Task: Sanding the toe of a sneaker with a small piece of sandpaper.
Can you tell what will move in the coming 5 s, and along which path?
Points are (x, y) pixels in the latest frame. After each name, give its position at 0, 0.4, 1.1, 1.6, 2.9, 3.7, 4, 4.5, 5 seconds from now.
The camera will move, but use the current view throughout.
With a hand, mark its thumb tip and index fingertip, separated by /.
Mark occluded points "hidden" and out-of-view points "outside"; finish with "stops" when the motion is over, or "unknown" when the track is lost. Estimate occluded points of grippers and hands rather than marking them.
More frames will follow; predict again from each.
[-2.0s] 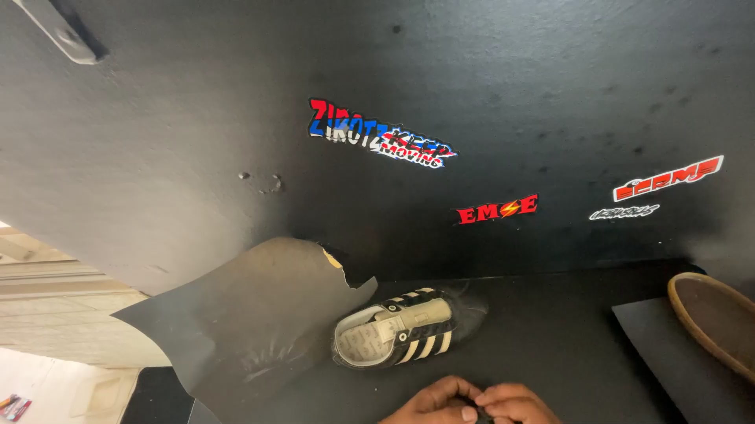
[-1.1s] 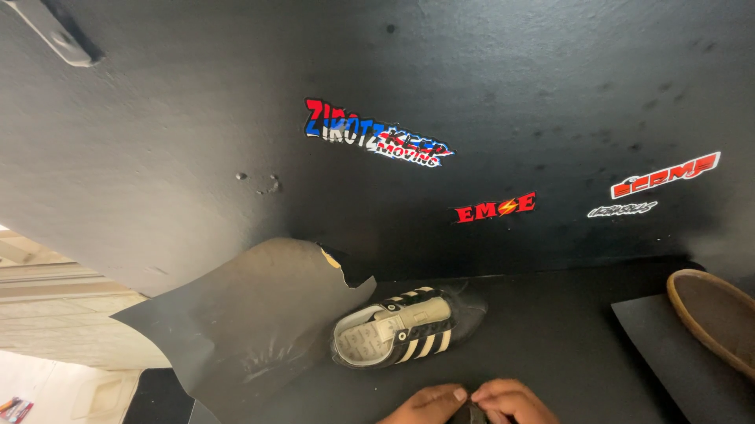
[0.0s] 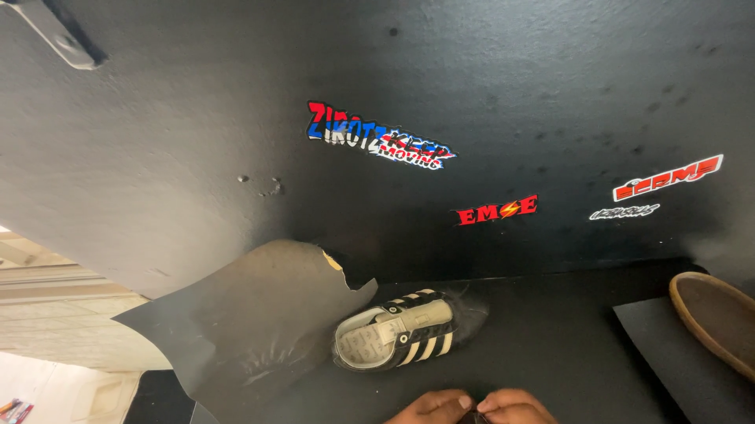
right hand: (492, 411)/(478, 413) (492, 423)/(481, 416) stops

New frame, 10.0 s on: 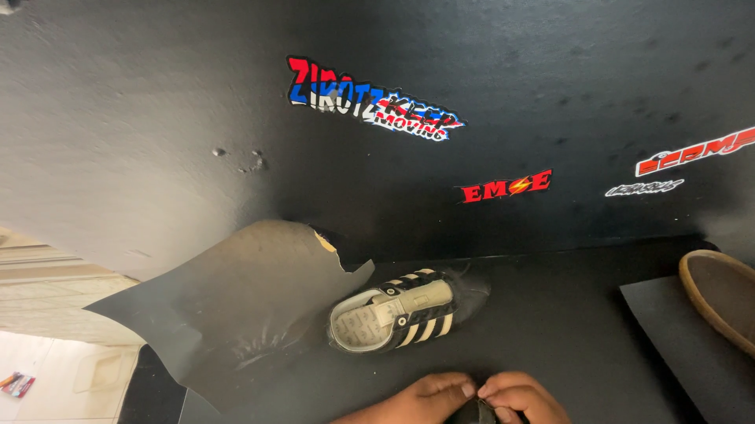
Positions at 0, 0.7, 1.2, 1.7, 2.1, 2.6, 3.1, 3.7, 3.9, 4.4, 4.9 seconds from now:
left hand: (474, 383)/(479, 407) (473, 384)/(475, 407) (474, 383)/(469, 405) (473, 387)/(471, 408) (474, 385)/(469, 405) (474, 384)/(467, 406) (473, 385)/(462, 406) (473, 387)/(467, 407) (475, 385)/(474, 406) (475, 384)/(464, 405) (475, 383)/(467, 404)

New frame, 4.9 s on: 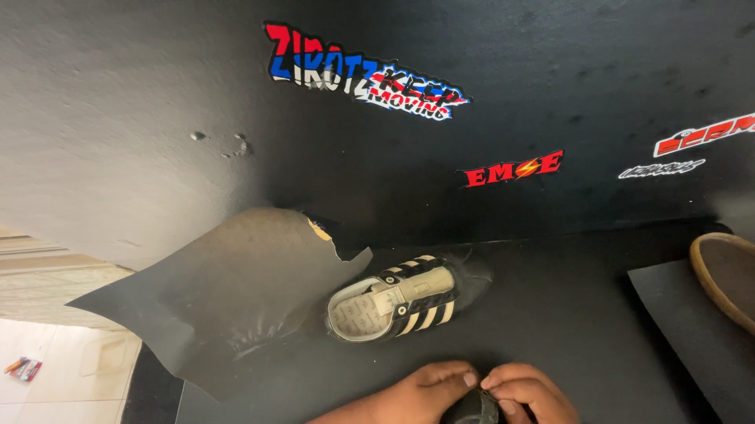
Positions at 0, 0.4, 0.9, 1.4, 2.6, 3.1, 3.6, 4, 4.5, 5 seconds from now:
black sneaker with cream stripes: (473, 410) outside outside stops
small piece of sandpaper: hidden hidden (491, 397) (495, 406) (489, 373) (486, 387) (496, 401) (497, 402) (484, 384) (494, 394)
left hand: (477, 373)/(468, 395) (472, 371)/(460, 396) (470, 366)/(460, 393) (470, 366)/(473, 393) (472, 365)/(486, 390) (469, 365)/(462, 391) (470, 366)/(468, 392) (470, 364)/(474, 390) (468, 364)/(461, 390) (469, 363)/(465, 390)
right hand: (504, 394)/(489, 398) (505, 400)/(493, 393) (501, 394)/(489, 386) (506, 404)/(493, 395) (503, 365)/(489, 364) (497, 385)/(484, 376) (509, 403)/(491, 388) (509, 403)/(491, 388) (496, 383)/(482, 374) (505, 394)/(487, 380)

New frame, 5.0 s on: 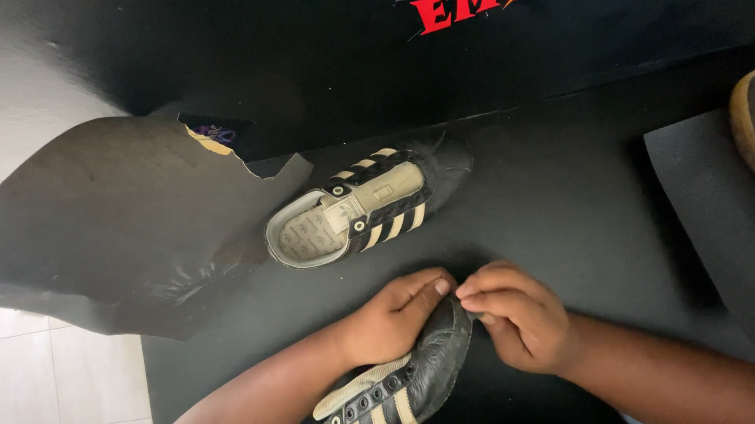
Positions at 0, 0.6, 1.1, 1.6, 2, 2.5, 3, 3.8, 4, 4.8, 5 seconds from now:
small piece of sandpaper: (474, 314) (476, 318) (462, 302) (474, 316) (470, 312) (460, 297) (476, 315) (464, 298) (475, 312) (462, 300) (469, 311)
right hand: (487, 313)/(466, 300) (488, 316)/(468, 303) (479, 299)/(459, 292) (486, 316)/(466, 304) (484, 311)/(464, 300) (473, 297)/(454, 288) (489, 312)/(470, 302) (476, 298)/(459, 285) (487, 312)/(470, 299) (476, 299)/(458, 289) (485, 311)/(464, 298)

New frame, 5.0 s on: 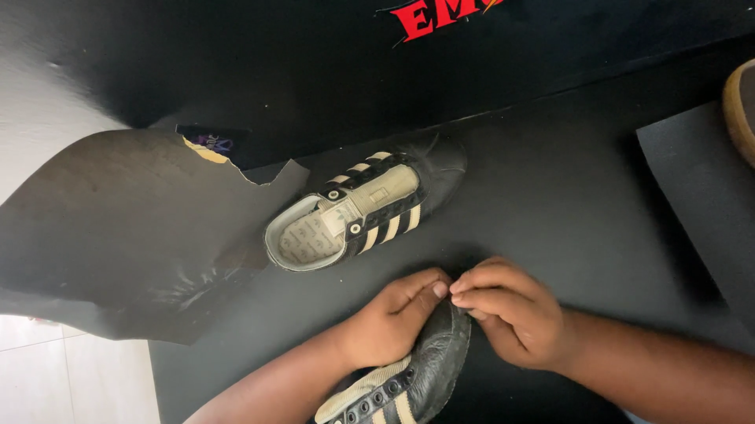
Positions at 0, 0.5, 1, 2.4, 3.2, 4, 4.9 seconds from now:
small piece of sandpaper: (462, 310) (457, 304) (465, 317) (469, 322) (470, 338) (463, 322) (461, 313)
left hand: (445, 283)/(446, 309) (443, 284)/(436, 309) (445, 285)/(446, 312) (447, 286)/(444, 312) (445, 287)/(452, 311) (439, 281)/(426, 315) (436, 277)/(448, 311)
right hand: (478, 310)/(457, 297) (472, 301)/(451, 290) (481, 314)/(457, 304) (482, 319)/(459, 306) (480, 331)/(460, 323) (478, 317)/(457, 307) (477, 313)/(456, 300)

